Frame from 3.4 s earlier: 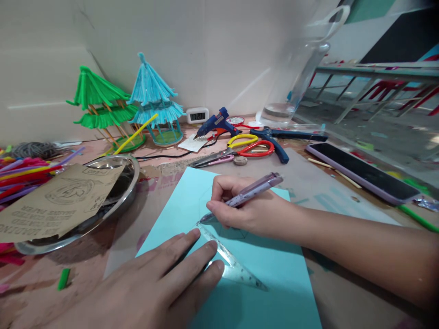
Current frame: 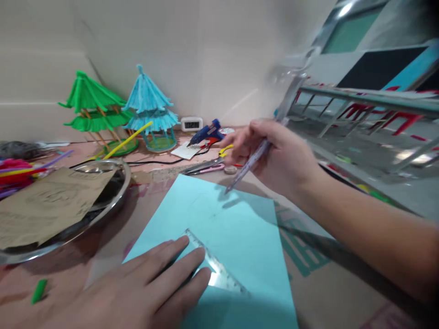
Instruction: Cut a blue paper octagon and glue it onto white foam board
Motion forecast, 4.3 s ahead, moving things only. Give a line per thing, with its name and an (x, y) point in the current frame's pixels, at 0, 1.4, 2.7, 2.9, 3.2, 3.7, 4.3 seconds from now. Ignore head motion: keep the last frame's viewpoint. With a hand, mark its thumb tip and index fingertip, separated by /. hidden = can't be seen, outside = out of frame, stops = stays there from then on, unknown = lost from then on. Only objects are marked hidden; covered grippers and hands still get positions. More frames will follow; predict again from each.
purple pen: (250, 162) (228, 202) (235, 203) (234, 188) (241, 172) (284, 164) (258, 187)
clear triangle ruler: (214, 267) (214, 267) (214, 267) (214, 267) (198, 291) (205, 262) (189, 254)
right hand: (247, 109)/(240, 148) (190, 219)/(203, 219) (208, 233)/(220, 227) (203, 209)/(216, 209) (208, 177)/(218, 188) (219, 174)/(225, 183) (231, 177)/(228, 178)

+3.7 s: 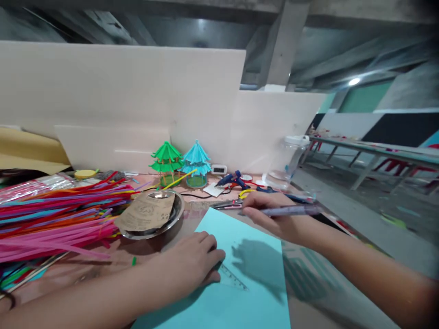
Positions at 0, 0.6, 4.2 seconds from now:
purple pen: (283, 211) (270, 228) (247, 218)
clear triangle ruler: (228, 276) (217, 268) hidden
left hand: (219, 280)/(221, 262) (203, 299)/(209, 257) (209, 237)/(216, 211)
right hand: (244, 210)/(246, 216) (249, 215)/(247, 215) (254, 205)/(243, 194)

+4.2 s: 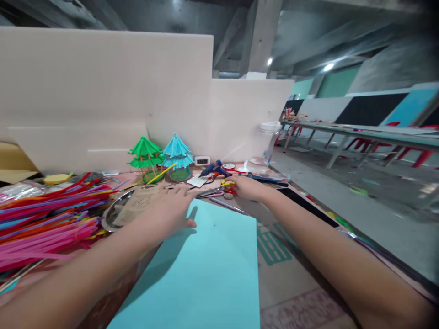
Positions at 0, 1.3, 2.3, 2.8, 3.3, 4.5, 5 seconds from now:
blue paper with octagon drawing: (206, 260) hidden (203, 165) (173, 152) (133, 117) (158, 146) (175, 159)
red and yellow scissors: (222, 189) (265, 141) (267, 138) (251, 148) (201, 194) (198, 202) (201, 204)
right hand: (234, 190)/(224, 181) (249, 140)/(251, 139) (246, 156)/(244, 139) (238, 150)/(237, 148) (195, 202)/(195, 204) (194, 202)/(193, 213) (199, 199)/(194, 211)

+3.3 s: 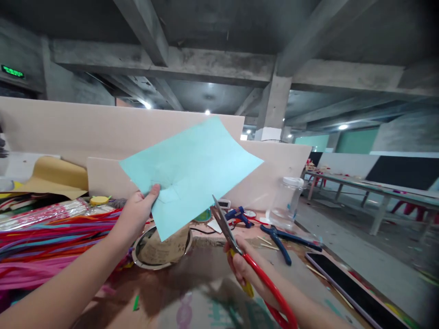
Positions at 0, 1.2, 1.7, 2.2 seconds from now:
blue paper with octagon drawing: (191, 172) (205, 196) (214, 208) (215, 227)
red and yellow scissors: (235, 247) (230, 255) (234, 257) (231, 260)
left hand: (165, 183)/(166, 193) (180, 200)/(177, 204) (184, 210)/(177, 221) (190, 220)/(185, 226)
right hand: (232, 254)/(227, 256) (230, 254)/(222, 266) (234, 251)/(224, 265) (235, 249)/(225, 279)

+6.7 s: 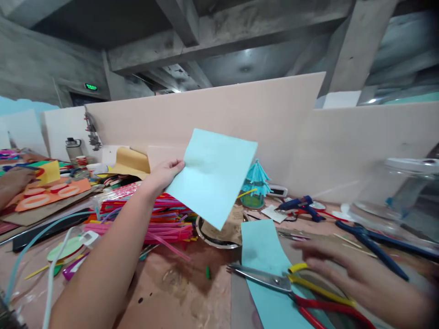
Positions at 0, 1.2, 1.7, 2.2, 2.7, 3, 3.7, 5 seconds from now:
plain blue paper piece: (214, 174) (206, 225) (205, 295) (205, 227) (196, 216) (241, 256) (300, 252) (302, 255)
metal bowl: (221, 233) hidden hidden hidden hidden hidden hidden (200, 194)
brown printed paper: (226, 226) (226, 226) (226, 226) hidden hidden hidden hidden (205, 186)
left hand: (189, 164)/(189, 165) (196, 201)/(192, 206) (196, 242)/(201, 239) (189, 205)/(191, 213) (188, 198)/(187, 208) (220, 223)/(213, 225) unknown
right hand: (302, 249)/(286, 236) (262, 318)/(249, 308) (214, 235)/(214, 239) unknown

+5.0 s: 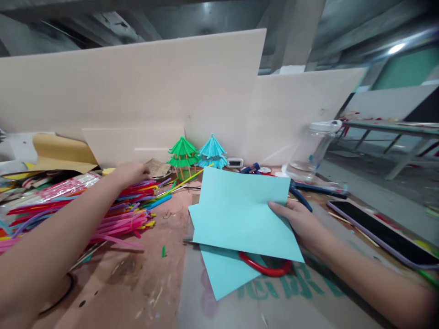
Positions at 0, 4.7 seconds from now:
right hand: (266, 205)/(263, 202) (171, 286)/(197, 294)

